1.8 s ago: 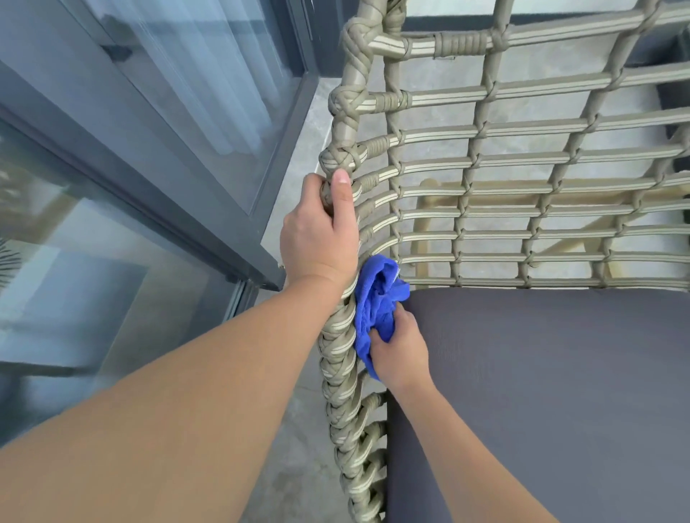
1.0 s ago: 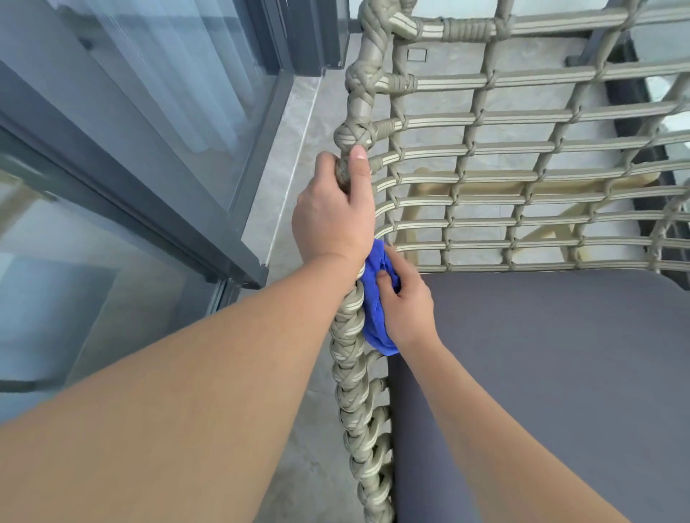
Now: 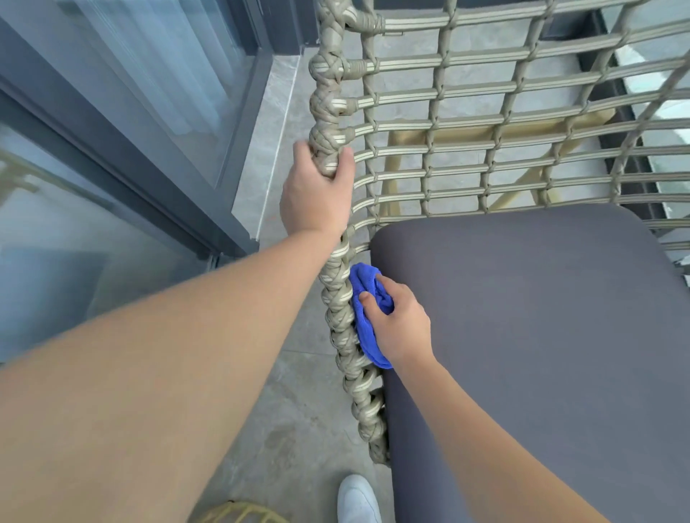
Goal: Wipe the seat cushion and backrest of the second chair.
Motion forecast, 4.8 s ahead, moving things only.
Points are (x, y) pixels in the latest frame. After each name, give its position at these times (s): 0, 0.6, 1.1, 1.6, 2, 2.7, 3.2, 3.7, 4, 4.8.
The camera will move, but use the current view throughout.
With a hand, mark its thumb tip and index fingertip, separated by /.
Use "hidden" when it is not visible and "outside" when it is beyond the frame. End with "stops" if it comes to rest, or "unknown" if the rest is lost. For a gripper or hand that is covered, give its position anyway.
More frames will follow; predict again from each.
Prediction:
blue cleaning cloth: (370, 314) (383, 273) (363, 214) (369, 293) (374, 337) (371, 334) (369, 333) (370, 335) (371, 334) (440, 202)
left hand: (345, 142)/(326, 158) (343, 225)/(333, 243) (342, 224)/(332, 243) (342, 223)/(333, 243) (343, 224)/(333, 242) (339, 226)/(331, 236) (338, 225)/(333, 237) (339, 224)/(333, 236) (343, 225)/(333, 233) (343, 234)/(298, 218)
right hand: (366, 290)/(377, 275) (387, 239)/(393, 235) (361, 199)/(376, 214) (364, 278)/(366, 275) (374, 322)/(372, 314) (373, 317)/(371, 313) (373, 316)/(373, 305) (372, 315)/(372, 305) (373, 314)/(373, 313) (448, 167)/(458, 180)

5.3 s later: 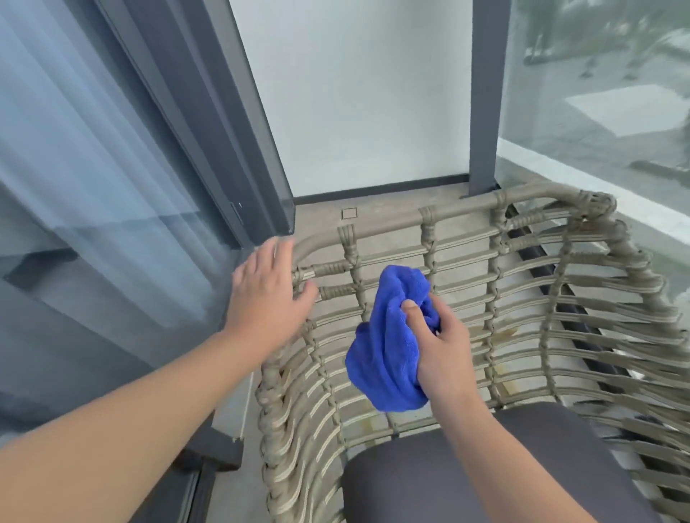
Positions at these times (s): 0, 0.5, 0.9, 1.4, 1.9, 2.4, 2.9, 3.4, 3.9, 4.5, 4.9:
blue cleaning cloth: (391, 339) (371, 228) (350, 247) (349, 249) (349, 253) (340, 269) (337, 324) (363, 382) (355, 408) (337, 358) (332, 299)
left hand: (308, 278)/(292, 242) (338, 218)/(313, 253) (333, 221)/(304, 247) (331, 217)/(300, 245) (332, 218)/(299, 246) stops
right hand: (406, 302)/(404, 321) (368, 210)/(398, 196) (330, 249)/(357, 247) (332, 257)/(356, 249) (332, 260)/(356, 248) (321, 278)/(354, 258) (320, 328)/(346, 316) (369, 376)/(371, 383) (353, 401)/(367, 401) (350, 342)/(356, 341) (332, 271)/(351, 274)

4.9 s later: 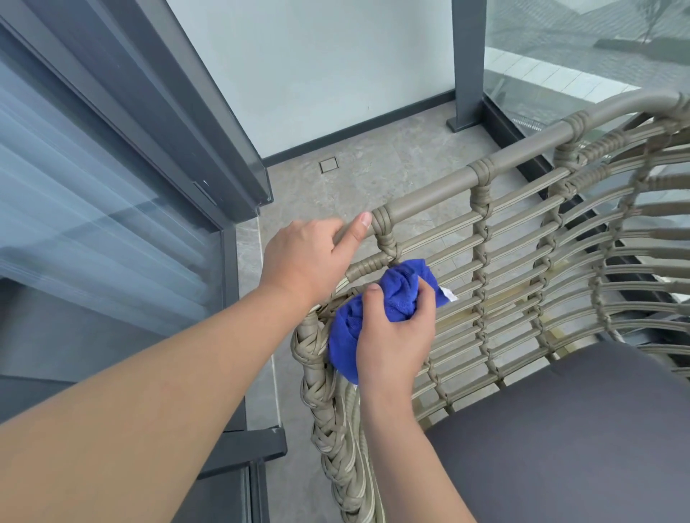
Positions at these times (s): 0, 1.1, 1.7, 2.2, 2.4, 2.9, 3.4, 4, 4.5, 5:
blue cleaning cloth: (383, 313) (447, 382) (443, 359) (447, 308) (444, 290) (440, 245) (504, 264) (535, 343) (511, 345) (505, 342)
left hand: (366, 213)/(326, 256) (368, 214)/(323, 256) (366, 213)/(326, 258) (368, 211)/(330, 258) (369, 213)/(329, 260) (369, 215)/(329, 259) (400, 213)/(406, 194) (527, 162)/(487, 186) stops
right hand: (375, 279)/(396, 274) (442, 360)/(472, 375) (448, 341)/(466, 341) (452, 284)/(474, 295) (448, 262)/(468, 268) (431, 214)/(454, 207) (523, 257)/(548, 241) (556, 330)/(590, 331) (520, 321)/(544, 333) (517, 323)/(529, 323)

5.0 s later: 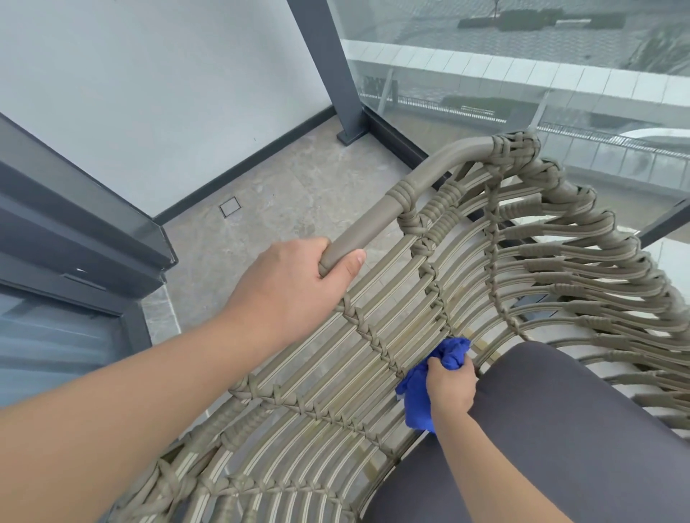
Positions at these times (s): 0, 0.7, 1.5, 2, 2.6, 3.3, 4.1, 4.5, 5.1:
blue cleaning cloth: (429, 383) (421, 344) (426, 266) (461, 376) (428, 371) (420, 316) (399, 252) (454, 300) (504, 347)
left hand: (362, 247)/(328, 282) (361, 246)/(329, 282) (354, 229)/(328, 280) (352, 229)/(324, 278) (351, 228)/(321, 280) (354, 230)/(324, 281) (357, 232)/(327, 278) (352, 232)/(320, 281) (443, 176)/(415, 204)
right hand: (434, 360)/(447, 353) (418, 325)/(434, 314) (432, 247)/(449, 238) (466, 359)/(483, 354) (428, 350)/(443, 339) (407, 297)/(433, 276) (361, 256)/(404, 204) (455, 296)/(490, 261) (517, 323)/(533, 318)

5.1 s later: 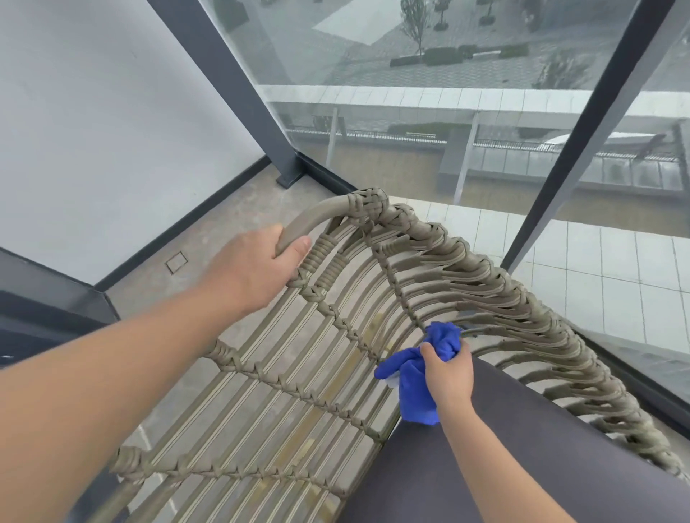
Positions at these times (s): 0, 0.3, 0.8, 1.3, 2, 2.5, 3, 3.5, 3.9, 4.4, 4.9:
blue cleaning cloth: (420, 369) (410, 367) (400, 361) (387, 326) (351, 262) (343, 256) (424, 342) (409, 358) (392, 332) (358, 284) (361, 283)
left hand: (306, 236)/(288, 262) (309, 231)/(290, 262) (297, 215)/(282, 261) stops
right hand: (426, 345)/(442, 337) (415, 348)/(440, 348) (397, 342)/(414, 339) (378, 320)/(404, 297) (332, 263)/(364, 230) (323, 264)/(349, 224) (424, 345)/(441, 327) (399, 348)/(418, 342) (384, 322)/(395, 311) (346, 273)/(360, 249) (353, 277)/(361, 252)

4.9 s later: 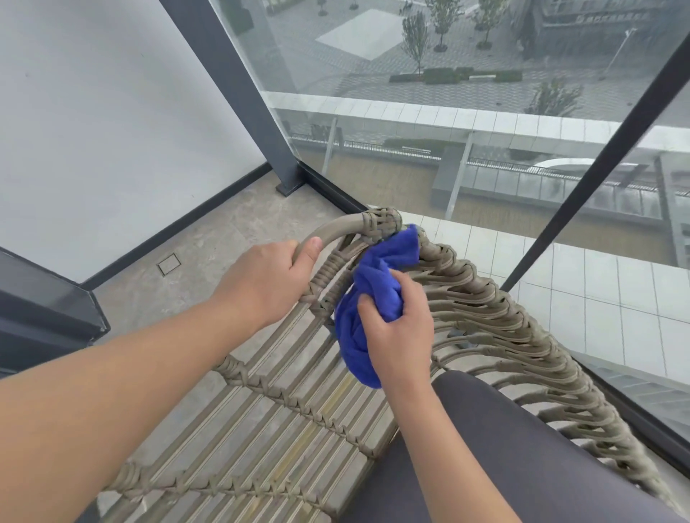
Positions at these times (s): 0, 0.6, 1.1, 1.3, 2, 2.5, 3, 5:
blue cleaning cloth: (374, 302) (432, 370) (452, 363) (444, 355) (437, 346) (433, 332) (414, 310) (416, 298)
right hand: (366, 295)/(376, 271) (411, 404)/(447, 353) (466, 353)/(480, 368) (449, 330)/(454, 347) (452, 333)/(449, 336) (437, 321)/(444, 329) (419, 293)/(425, 306) (418, 287)/(424, 290)

